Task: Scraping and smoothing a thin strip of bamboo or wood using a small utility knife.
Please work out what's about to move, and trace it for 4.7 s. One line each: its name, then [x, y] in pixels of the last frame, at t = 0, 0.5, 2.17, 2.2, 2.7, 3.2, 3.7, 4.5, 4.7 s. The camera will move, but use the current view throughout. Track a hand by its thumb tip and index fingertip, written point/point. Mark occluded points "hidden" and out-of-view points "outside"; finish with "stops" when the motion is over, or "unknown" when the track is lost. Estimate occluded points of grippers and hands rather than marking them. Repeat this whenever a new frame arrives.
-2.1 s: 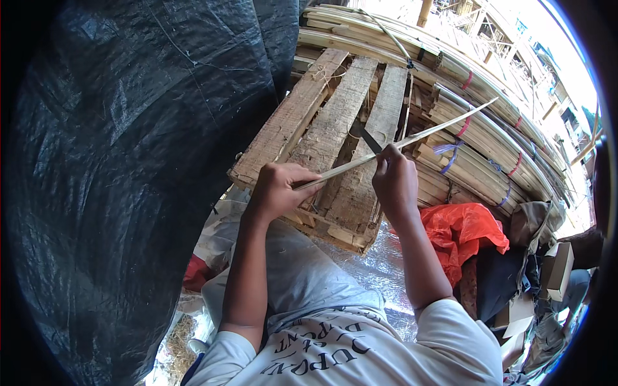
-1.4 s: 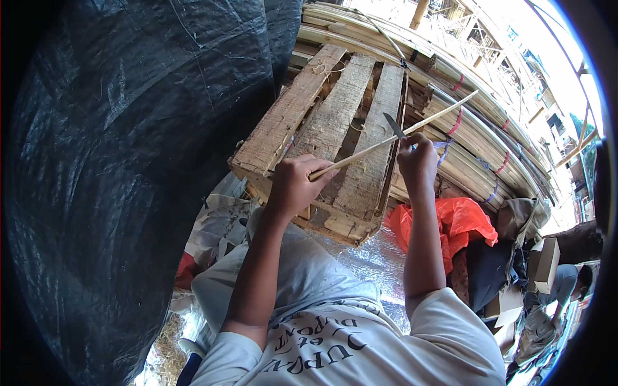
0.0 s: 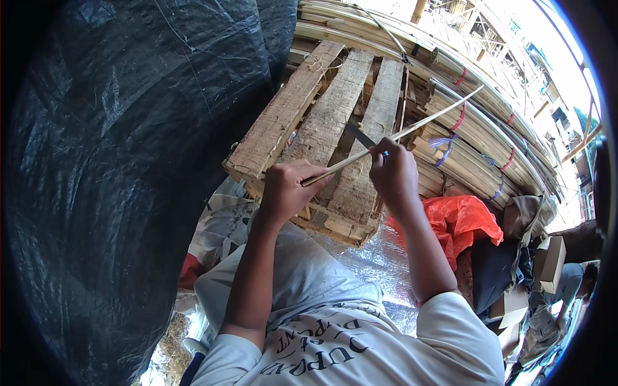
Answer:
long thin bamboo strip: [384, 143] [386, 143] [380, 147] [379, 148] [390, 147] [395, 146] [393, 145] [396, 142] [403, 142]
small knife with blue handle: [374, 147] [374, 149] [373, 147] [374, 148] [387, 154] [410, 146] [402, 143] [402, 144] [384, 151]
left hand: [328, 177]/[326, 168] [329, 175]/[325, 167] [319, 184]/[313, 173] [317, 186]/[313, 174] [324, 186]/[321, 180] [329, 185]/[324, 181] [331, 181]/[328, 171] [328, 181]/[320, 178] [331, 182]/[322, 178]
right hand: [382, 150]/[382, 149] [380, 151]/[382, 153] [375, 149]/[379, 155] [375, 150]/[379, 156] [391, 160]/[392, 163] [411, 147]/[414, 150] [400, 151]/[398, 151] [404, 150]/[404, 151] [387, 162]/[386, 161]

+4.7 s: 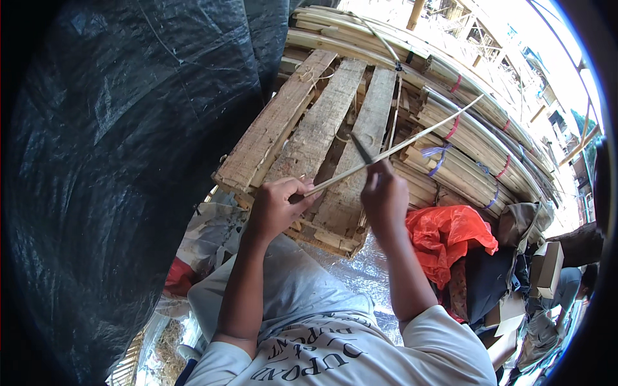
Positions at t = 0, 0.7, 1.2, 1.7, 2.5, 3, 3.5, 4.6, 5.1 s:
small knife with blue handle: [370, 162] [370, 164] [386, 156] [345, 175] [359, 172] [381, 160] [378, 159] [372, 162] [360, 169]
right hand: [373, 173]/[372, 172] [371, 173]/[370, 173] [385, 166]/[385, 163] [359, 177]/[360, 175] [366, 178]/[367, 179] [374, 171]/[376, 171] [370, 172]/[370, 172] [364, 176]/[365, 178] [351, 184]/[354, 185]

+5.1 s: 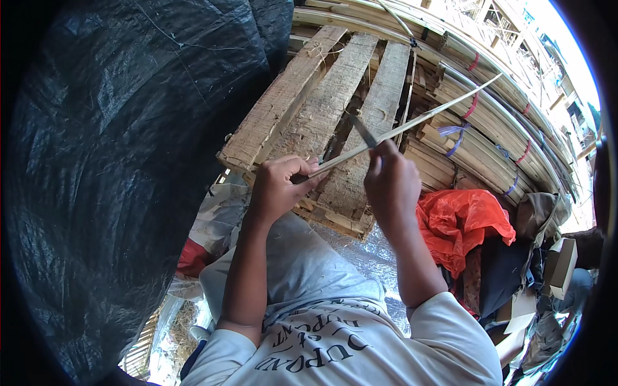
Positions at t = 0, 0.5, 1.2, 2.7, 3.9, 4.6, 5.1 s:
long thin bamboo strip: [392, 133] [383, 131] [374, 119] [353, 136] stops
small knife with blue handle: [374, 146] [353, 150] [325, 125] [425, 111] [404, 118] [399, 123] [376, 131]
left hand: [321, 176]/[312, 170] [304, 175]/[295, 172] [267, 168]/[265, 152] [304, 162]/[297, 156] stops
right hand: [364, 162]/[367, 162] [360, 162]/[359, 149] [341, 135]/[337, 127] [416, 110]/[419, 117] [411, 127]/[408, 123] [406, 129]/[403, 128] [394, 133]/[394, 131]

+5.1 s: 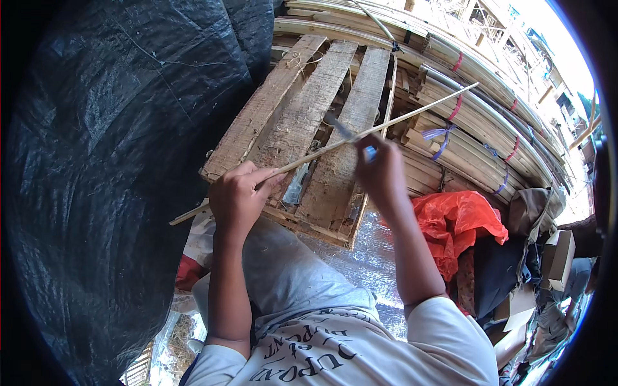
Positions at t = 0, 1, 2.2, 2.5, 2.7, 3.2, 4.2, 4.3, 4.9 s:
small knife with blue handle: [354, 139] [390, 117] [372, 130] [385, 122] [388, 115] [398, 114] [409, 116] [404, 119] [392, 117]
right hand: [373, 140]/[372, 138] [400, 117]/[398, 118] [383, 129]/[382, 127] [371, 132]/[370, 131] [393, 124]/[391, 122] [402, 115]/[401, 116] [406, 117]/[405, 121] [398, 120]/[398, 123] [385, 124]/[384, 125]

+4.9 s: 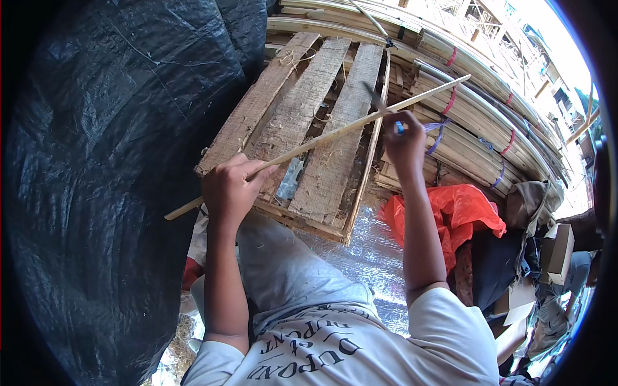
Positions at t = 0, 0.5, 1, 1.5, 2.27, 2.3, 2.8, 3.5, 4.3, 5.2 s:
long thin bamboo strip: [321, 140] [319, 140] [317, 139] [327, 149] [310, 154] [311, 154] [310, 155] [306, 157] [306, 156] [301, 161]
small knife with blue handle: [387, 114] [374, 118] [358, 127] [387, 128] [368, 151] [367, 152] [355, 163] [356, 164] [402, 143] [405, 134]
left hand: [273, 168]/[264, 163] [273, 166]/[264, 161] [274, 165]/[266, 160] [273, 171]/[264, 164] [204, 199]/[199, 192] [204, 199]/[198, 193] [187, 202]/[184, 193] [275, 167]/[271, 160] [319, 162]/[308, 156] [327, 160]/[314, 159]
right hand: [380, 121]/[379, 122] [363, 128]/[364, 130] [350, 137]/[351, 139] [386, 134]/[378, 142] [378, 158]/[379, 151] [375, 160]/[374, 151] [368, 172]/[361, 162] [365, 172]/[361, 161] [402, 148]/[403, 139] [406, 138]/[408, 135]

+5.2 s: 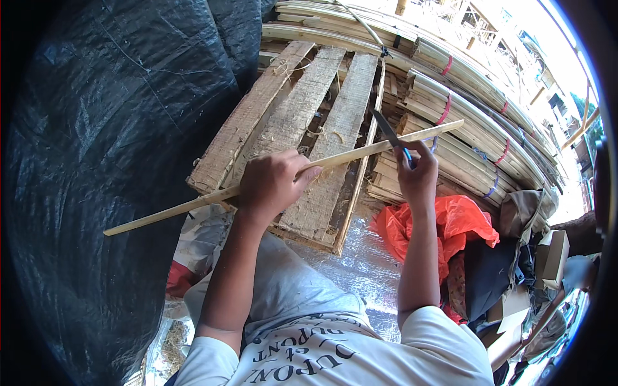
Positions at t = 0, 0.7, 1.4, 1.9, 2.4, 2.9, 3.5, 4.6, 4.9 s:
small knife with blue handle: [398, 145] [387, 144] [427, 147] [409, 163] [411, 160] [403, 156] [382, 155] [388, 174] [411, 164]
right hand: [399, 149]/[402, 145] [390, 150]/[389, 152] [422, 149]/[422, 152] [407, 166]/[403, 172] [408, 160]/[398, 161] [401, 157]/[396, 174] [388, 152]/[384, 170] [389, 180]/[389, 178] [406, 172]/[392, 170]

